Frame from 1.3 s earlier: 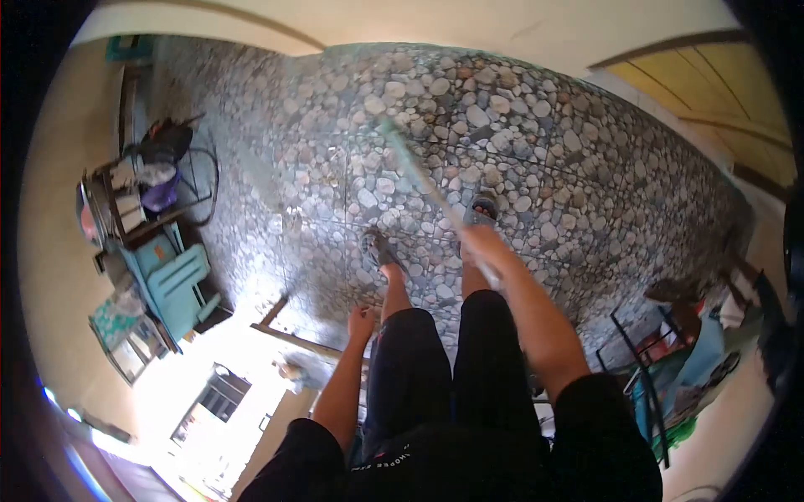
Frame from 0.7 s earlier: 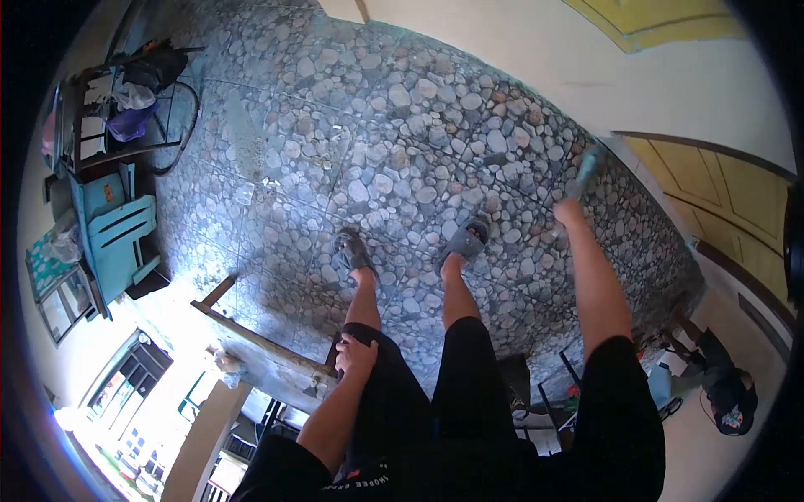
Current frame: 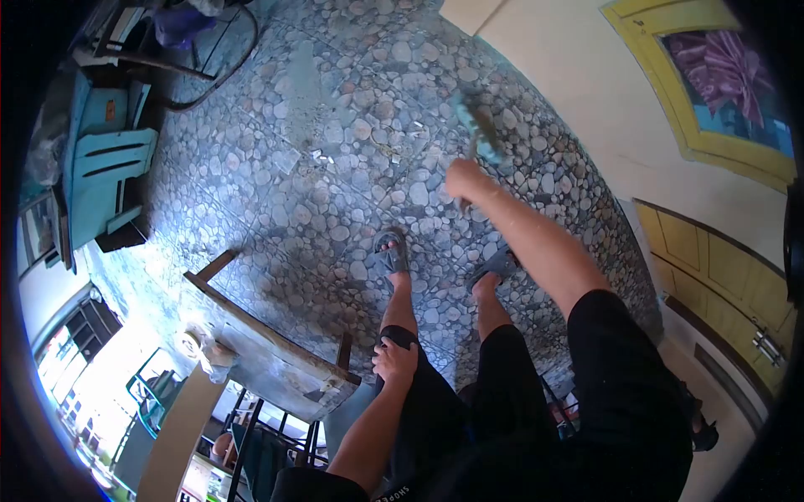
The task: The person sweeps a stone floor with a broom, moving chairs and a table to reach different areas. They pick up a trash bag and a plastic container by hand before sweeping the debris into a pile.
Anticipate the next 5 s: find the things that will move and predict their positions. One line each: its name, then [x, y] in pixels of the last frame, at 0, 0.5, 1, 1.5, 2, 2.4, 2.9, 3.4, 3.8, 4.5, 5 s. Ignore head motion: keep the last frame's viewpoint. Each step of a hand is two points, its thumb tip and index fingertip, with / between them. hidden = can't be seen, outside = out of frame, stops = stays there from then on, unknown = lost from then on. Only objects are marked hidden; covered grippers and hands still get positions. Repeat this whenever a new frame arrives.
broom with teal head: [479, 136] [428, 143] [373, 182] [303, 178] [374, 215] [290, 189] [403, 208] [609, 292] [632, 311] [626, 219] [472, 116]
left hand: [413, 347]/[382, 341] [410, 348]/[380, 342] [404, 351]/[377, 346] [406, 353]/[381, 348] [404, 354]/[378, 349] [408, 354]/[380, 350] [428, 349]/[399, 347] [477, 336]/[469, 319] [506, 329]/[499, 316] [447, 332]/[436, 322] [409, 321]/[399, 314]
right hand: [457, 188]/[458, 186] [464, 168]/[469, 175] [358, 184]/[360, 186] [331, 167]/[339, 173] [372, 214]/[374, 216] [264, 163]/[269, 162] [438, 251]/[436, 255] [603, 331]/[594, 334] [614, 335]/[610, 336] [607, 234]/[607, 239] [491, 117]/[492, 118]

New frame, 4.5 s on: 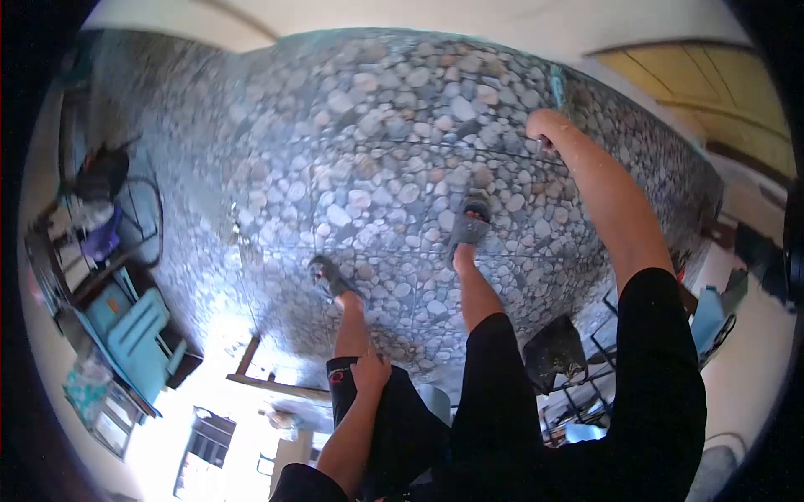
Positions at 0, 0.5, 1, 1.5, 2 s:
broom with teal head: [557, 100] [216, 199] [229, 190] [145, 277] [190, 294]
left hand: [385, 361]/[373, 353] [343, 365]/[336, 360] [334, 362]/[330, 354] [320, 362]/[319, 355] [302, 363]/[299, 355]
right hand: [541, 139]/[546, 145] [220, 190]/[218, 192] [233, 187]/[235, 188] [146, 271]/[145, 273] [254, 344]/[275, 349]

